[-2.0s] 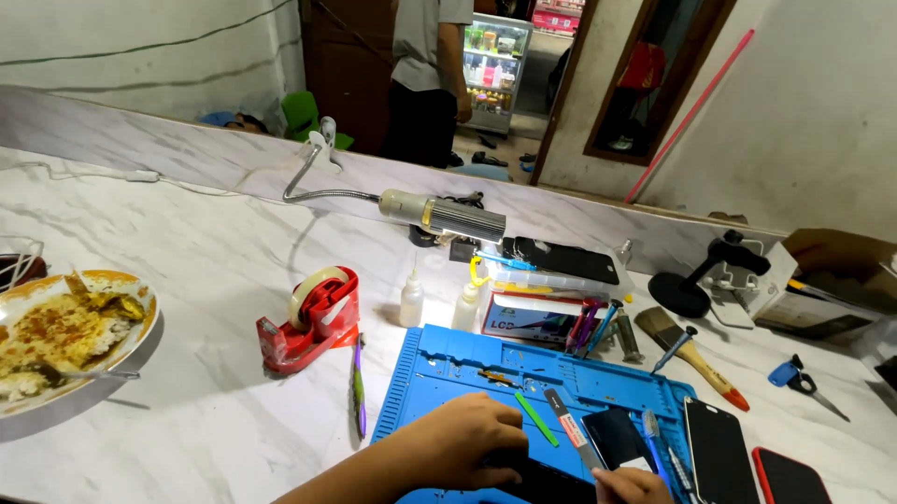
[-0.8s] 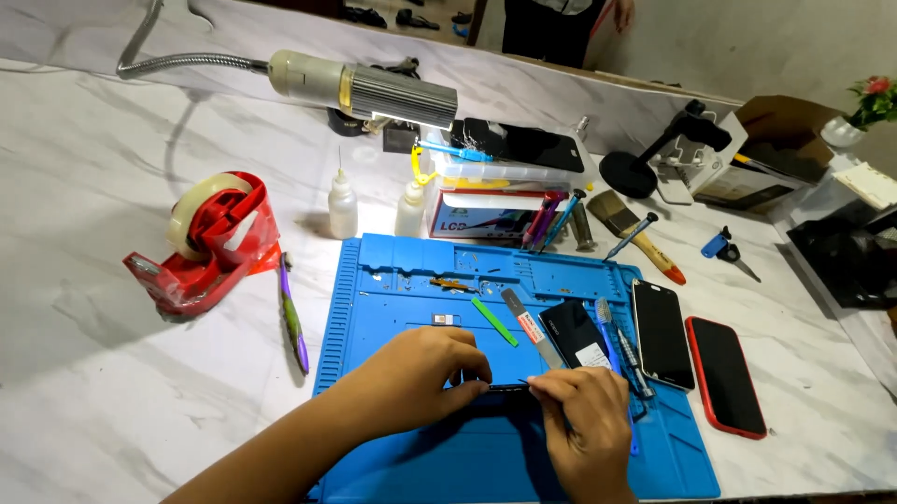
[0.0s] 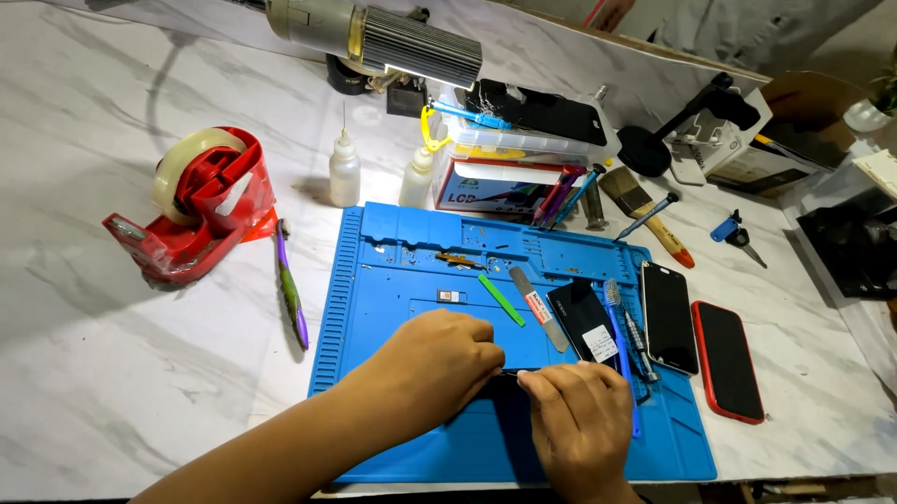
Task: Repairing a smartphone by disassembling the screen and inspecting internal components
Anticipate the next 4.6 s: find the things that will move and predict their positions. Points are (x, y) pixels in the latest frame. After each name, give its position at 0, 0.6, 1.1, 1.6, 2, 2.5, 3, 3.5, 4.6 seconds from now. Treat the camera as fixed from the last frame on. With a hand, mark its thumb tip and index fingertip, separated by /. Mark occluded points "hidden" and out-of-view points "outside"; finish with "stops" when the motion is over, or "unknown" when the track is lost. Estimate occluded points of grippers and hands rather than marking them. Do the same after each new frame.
black smartphone body: (509, 378) (499, 377) (499, 372) (501, 372) (507, 375) (515, 384) (515, 386) (519, 386) (528, 388)
left hand: (495, 367)/(481, 379) (480, 375)/(486, 376) (480, 367)/(480, 374) (490, 370)/(495, 370) (486, 374)/(495, 374) (493, 379)/(497, 384) (482, 382)/(479, 393) (483, 383)/(481, 396) (489, 383)/(482, 404)
right hand: (530, 379)/(523, 377) (516, 381)/(513, 376) (531, 359)/(523, 366) (514, 368)/(517, 370) (529, 362)/(528, 362) (541, 374)/(532, 375) (538, 379)/(532, 374) (536, 382)/(532, 376) (556, 379)/(548, 373)

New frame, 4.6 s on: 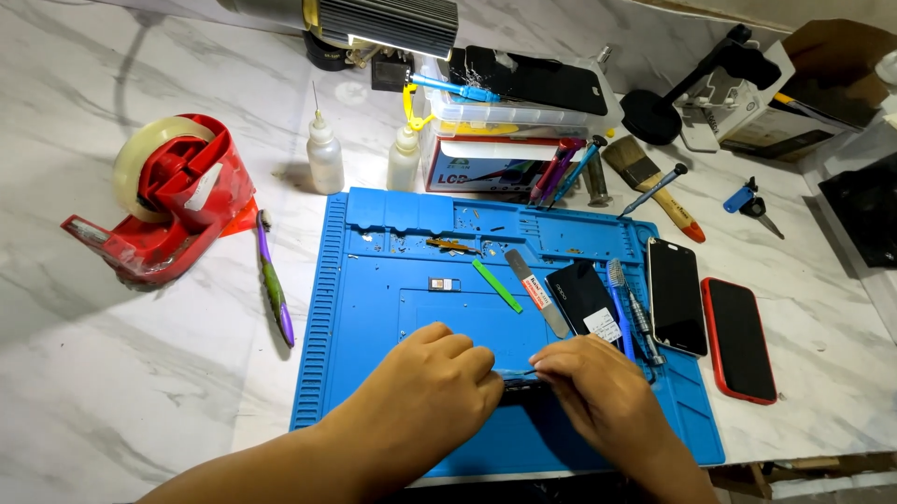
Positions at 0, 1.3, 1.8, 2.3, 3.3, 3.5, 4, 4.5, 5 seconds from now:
black smartphone body: (516, 385) (499, 386) (498, 383) (497, 383) (495, 383) (493, 380) (489, 379) (490, 388) (475, 370)
left hand: (474, 380)/(468, 403) (476, 380)/(464, 403) (475, 374)/(464, 398) (466, 376)/(461, 399) (464, 374)/(460, 395) (469, 373)/(460, 392) (471, 383)/(469, 378) (474, 394)/(472, 382) (452, 387)/(469, 362)
right hand: (545, 374)/(538, 368) (516, 397)/(506, 386) (510, 398)/(503, 381) (518, 386)/(504, 379) (510, 391)/(496, 380) (508, 391)/(494, 380) (513, 384)/(499, 370) (508, 382)/(507, 387) (504, 368)/(494, 364)

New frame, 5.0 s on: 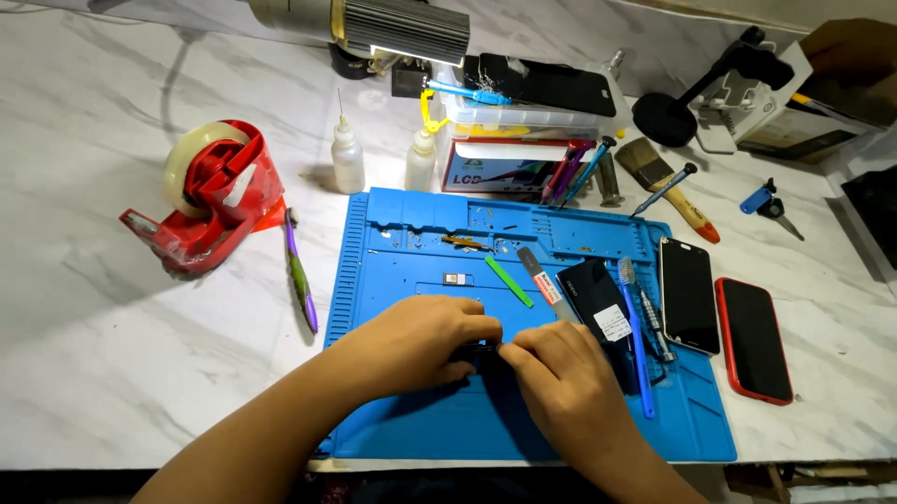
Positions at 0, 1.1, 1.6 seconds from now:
black smartphone body: (488, 356) (528, 357) (533, 352)
left hand: (465, 373)/(482, 349) (501, 327)/(530, 323) (519, 341)/(541, 290)
right hand: (515, 352)/(505, 348) (580, 337)/(580, 316) (551, 305)/(558, 301)

